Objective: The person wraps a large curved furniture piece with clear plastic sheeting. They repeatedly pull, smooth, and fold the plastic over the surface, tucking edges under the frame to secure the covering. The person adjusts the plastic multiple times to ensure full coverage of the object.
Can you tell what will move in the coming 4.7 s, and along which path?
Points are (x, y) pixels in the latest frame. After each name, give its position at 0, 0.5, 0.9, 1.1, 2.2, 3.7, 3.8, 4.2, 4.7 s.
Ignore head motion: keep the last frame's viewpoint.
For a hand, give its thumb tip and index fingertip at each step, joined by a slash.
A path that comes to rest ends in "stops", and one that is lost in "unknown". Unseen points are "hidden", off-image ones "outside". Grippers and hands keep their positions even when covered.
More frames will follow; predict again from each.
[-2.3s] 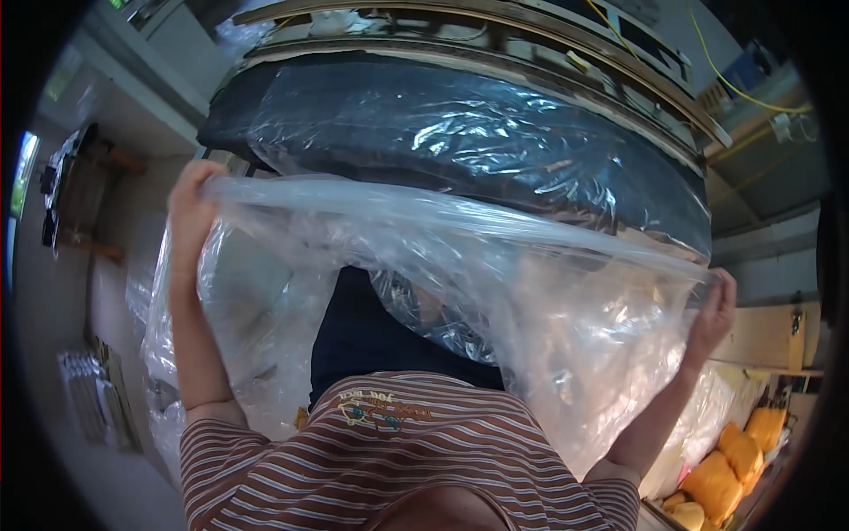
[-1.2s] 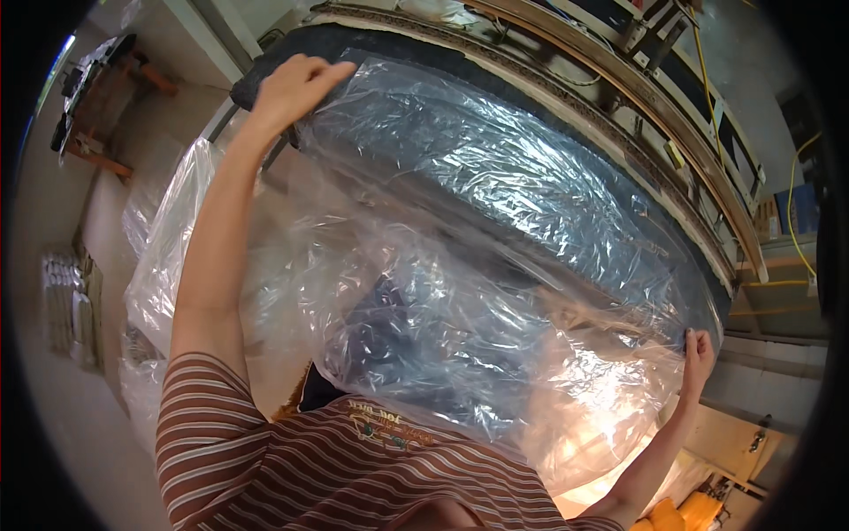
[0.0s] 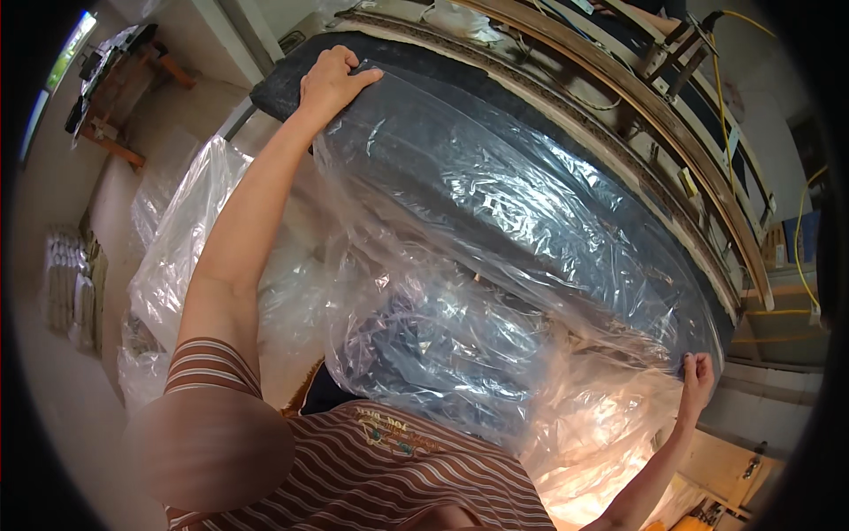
clear plastic sheet: (484, 279) (479, 271) (528, 320) (477, 306) (437, 296) (538, 345) (536, 344) (528, 347) (576, 296)
left hand: (377, 76)/(352, 64) (368, 65)/(358, 64) (313, 47)/(307, 45) (319, 43)/(309, 40) (311, 32)/(302, 31) (229, 19)/(226, 20) (215, 15)/(213, 15) (176, 62)/(184, 58) (258, 24)/(268, 24)
right hand: (691, 356)/(692, 366) (686, 372)/(687, 372) (629, 435)/(623, 437) (634, 442)/(628, 433) (537, 462)/(550, 452) (687, 380)/(683, 378) (686, 377)/(684, 375) (690, 356)/(691, 357) (787, 333)/(785, 328)

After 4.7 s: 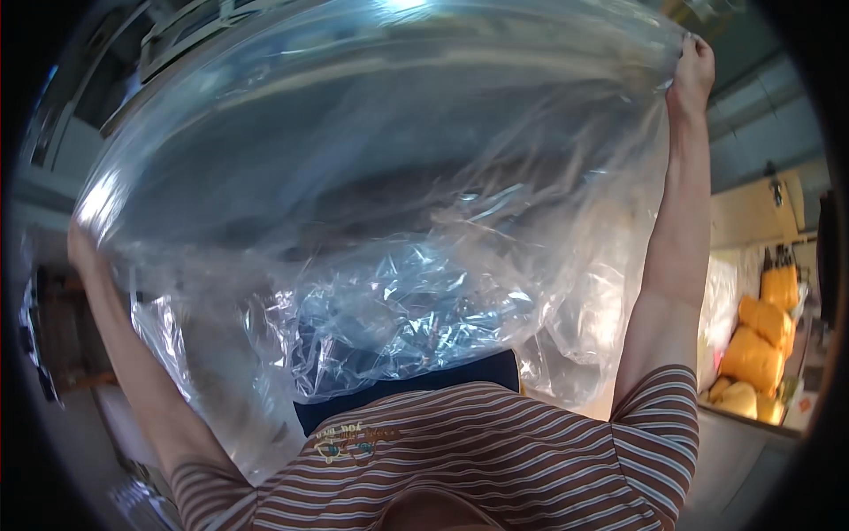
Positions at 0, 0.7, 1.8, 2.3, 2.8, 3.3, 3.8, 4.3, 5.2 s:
clear plastic sheet: (391, 192) (388, 191) (377, 213) (320, 234) (350, 237) (336, 296) (298, 350) (361, 341) (449, 224)
left hand: (83, 219)/(89, 212) (118, 161)/(119, 165) (98, 196)/(108, 197) (109, 197)/(116, 194) (77, 242)/(68, 241) (476, 156)/(465, 140) (97, 352)/(93, 345) (82, 253)/(81, 247) (111, 229)/(116, 231)
right hand: (669, 39)/(664, 37) (586, 55)/(592, 62) (614, 114)/(609, 111) (645, 111)/(643, 119) (541, 74)/(537, 77) (579, 153)/(581, 164) (571, 177)/(568, 160) (631, 349)/(633, 343) (613, 105)/(617, 93)

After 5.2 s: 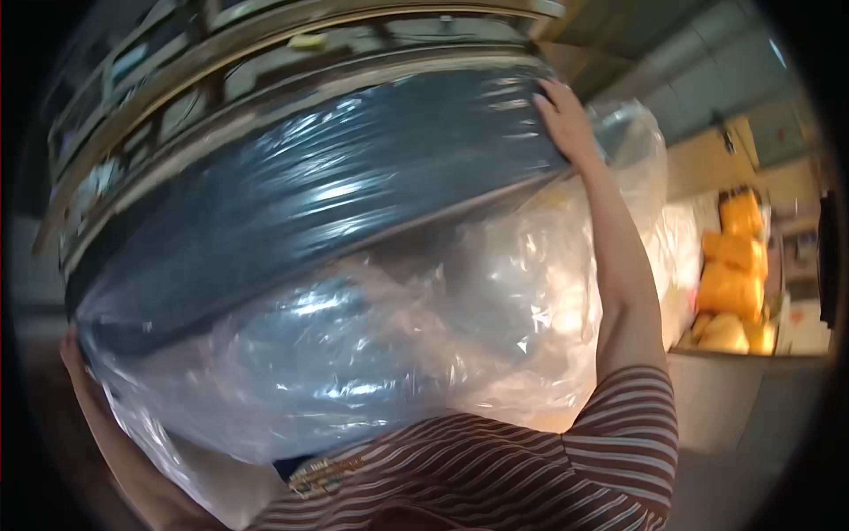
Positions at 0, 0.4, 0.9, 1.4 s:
clear plastic sheet: (371, 272) (248, 325) (258, 337) (272, 326)
left hand: (73, 324)/(77, 323) (79, 292)/(79, 292) stops
right hand: (540, 98)/(544, 82) (499, 43)/(505, 37) (177, 410)/(178, 390) (304, 440)/(306, 430)

